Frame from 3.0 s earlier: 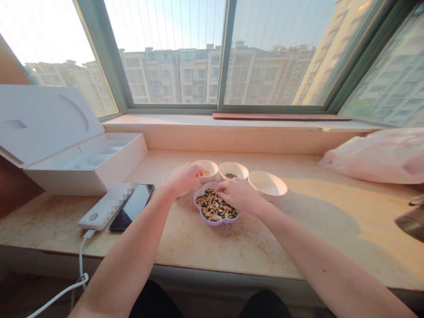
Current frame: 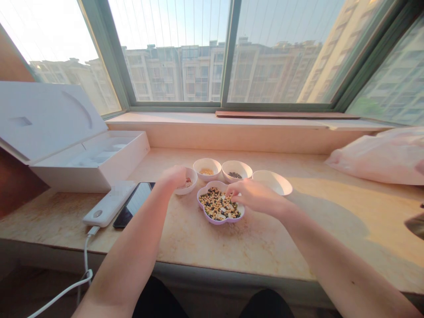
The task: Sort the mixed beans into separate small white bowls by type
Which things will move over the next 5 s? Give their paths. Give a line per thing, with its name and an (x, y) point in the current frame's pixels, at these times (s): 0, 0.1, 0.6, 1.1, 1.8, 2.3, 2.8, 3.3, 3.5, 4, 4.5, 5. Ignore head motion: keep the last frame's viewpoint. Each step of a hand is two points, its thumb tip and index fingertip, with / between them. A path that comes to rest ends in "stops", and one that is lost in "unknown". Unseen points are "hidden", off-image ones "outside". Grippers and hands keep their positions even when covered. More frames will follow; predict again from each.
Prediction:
pale seed: hidden hidden hidden hidden hidden (223, 193) (225, 191) (260, 173) (268, 180) hidden hidden hidden
left hand: (184, 184)/(183, 184) (184, 185)/(183, 184) (189, 182)/(188, 184) (199, 177)/(199, 182) (209, 184)/(210, 190) unknown
right hand: (235, 198)/(229, 201) (232, 195)/(229, 199) (238, 206)/(238, 210) (234, 199)/(226, 202) (236, 202)/(234, 206) (232, 200)/(222, 200) (235, 198)/(227, 199) (264, 177)/(259, 178) (275, 185)/(267, 185) (264, 182)/(265, 182) (246, 176)/(245, 177) (238, 196)/(234, 200)

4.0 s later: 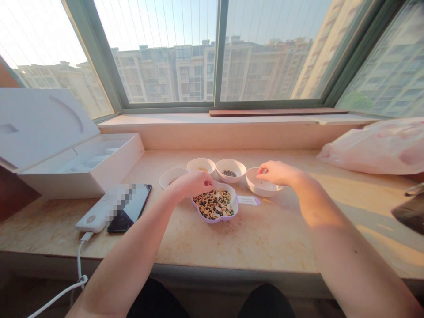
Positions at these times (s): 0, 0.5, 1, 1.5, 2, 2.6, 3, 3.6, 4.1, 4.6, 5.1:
yellow soybean: hidden hidden hidden hidden (214, 194) (201, 168) (202, 168) hidden hidden hidden hidden
black bean: hidden hidden hidden hidden hidden hidden hidden hidden (214, 189) (220, 180) (231, 168)
left hand: (210, 187)/(208, 194) (197, 170)/(197, 175) (208, 198)/(206, 204) (208, 201)/(207, 209) (209, 195)/(210, 202) (198, 171)/(201, 171) (200, 172)/(201, 175) (201, 170)/(201, 173) (198, 169)/(200, 172) (205, 178)/(206, 183) (215, 209)/(213, 206)
right hand: (258, 179)/(258, 179) (239, 173)/(239, 175) (231, 194)/(228, 198) (234, 199)/(233, 204) (235, 203)/(231, 206) (230, 201)/(226, 205) (229, 200)/(223, 201) (222, 194)/(216, 198) (223, 195)/(215, 196) (224, 182)/(221, 184) (235, 170)/(232, 171)

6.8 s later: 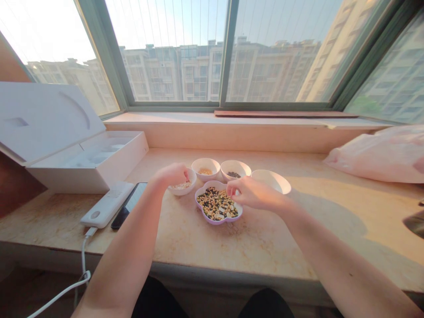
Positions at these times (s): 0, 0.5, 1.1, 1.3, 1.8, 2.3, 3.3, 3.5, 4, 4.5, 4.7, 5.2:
pale seed: hidden hidden hidden hidden (225, 199) (226, 195) (261, 178) (259, 177) hidden hidden hidden hidden
left hand: (184, 182)/(184, 185) (183, 186)/(182, 185) (182, 185)/(182, 185) (181, 183)/(181, 184) (185, 181)/(182, 182) (185, 180)/(182, 181) (209, 190)/(217, 195) (212, 191)/(217, 196) (213, 191)/(216, 199) (212, 175)/(215, 179) (203, 168)/(206, 172) (201, 167)/(204, 169)
right hand: (237, 198)/(233, 201) (237, 202)/(234, 205) (233, 203)/(229, 207) (233, 202)/(233, 208) (227, 200)/(227, 206) (230, 197)/(229, 202) (263, 183)/(259, 182) (260, 181)/(258, 182) (255, 179)/(256, 179) (253, 173)/(255, 176) (243, 172)/(244, 174) (237, 198)/(231, 202)

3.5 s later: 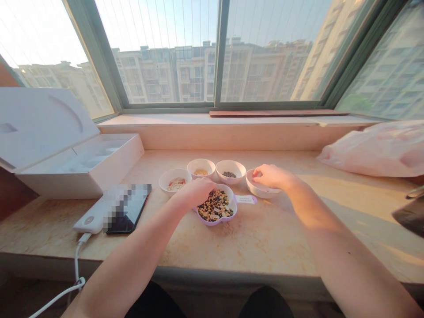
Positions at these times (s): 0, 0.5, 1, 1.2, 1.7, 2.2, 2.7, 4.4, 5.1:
left hand: (207, 191)/(213, 196) (209, 192)/(212, 199) (208, 176)/(210, 179) (198, 169)/(201, 172) (197, 168)/(200, 170) (210, 191)/(213, 198) (211, 192)/(216, 198) (209, 189)/(217, 191) (210, 188)/(215, 190)
right hand: (255, 180)/(253, 181) (250, 178)/(252, 178) (248, 172)/(250, 175) (238, 171)/(239, 174) (232, 197)/(227, 202) (233, 203)/(231, 208) (232, 206)/(233, 211) (227, 175)/(232, 184) (251, 175)/(264, 181)

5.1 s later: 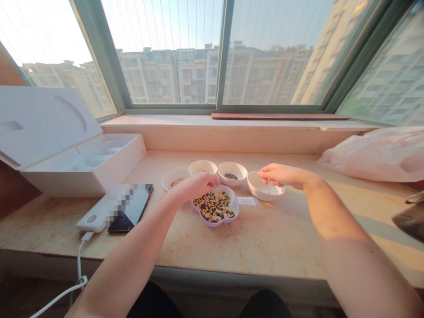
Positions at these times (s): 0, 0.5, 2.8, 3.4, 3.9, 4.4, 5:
yellow soybean: hidden hidden hidden (213, 198) (212, 191) (206, 171) hidden
left hand: (212, 189)/(217, 191) (197, 177)/(201, 179) (211, 206)/(211, 210) (210, 202)/(213, 209) (207, 195)/(209, 200) (204, 172)/(206, 177) (203, 173)/(205, 176)
right hand: (253, 177)/(265, 183) (254, 176)/(265, 182) (227, 205)/(226, 212) (230, 204)/(220, 206) (229, 200)/(222, 204) unknown

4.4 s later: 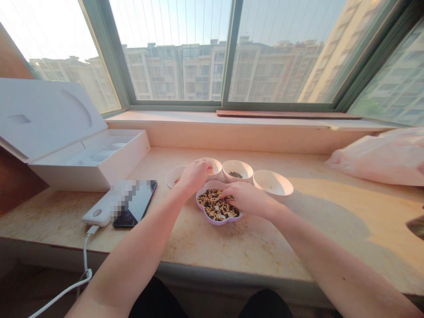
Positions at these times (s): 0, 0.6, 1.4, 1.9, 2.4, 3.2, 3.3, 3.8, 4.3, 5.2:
left hand: (209, 170)/(211, 175) (207, 171)/(209, 174) (204, 171)/(205, 177) (206, 167)/(211, 165) (219, 198)/(219, 201) (215, 195)/(219, 205) (215, 196)/(218, 205) (216, 195)/(218, 203) (215, 195)/(226, 201) (210, 169)/(215, 171)

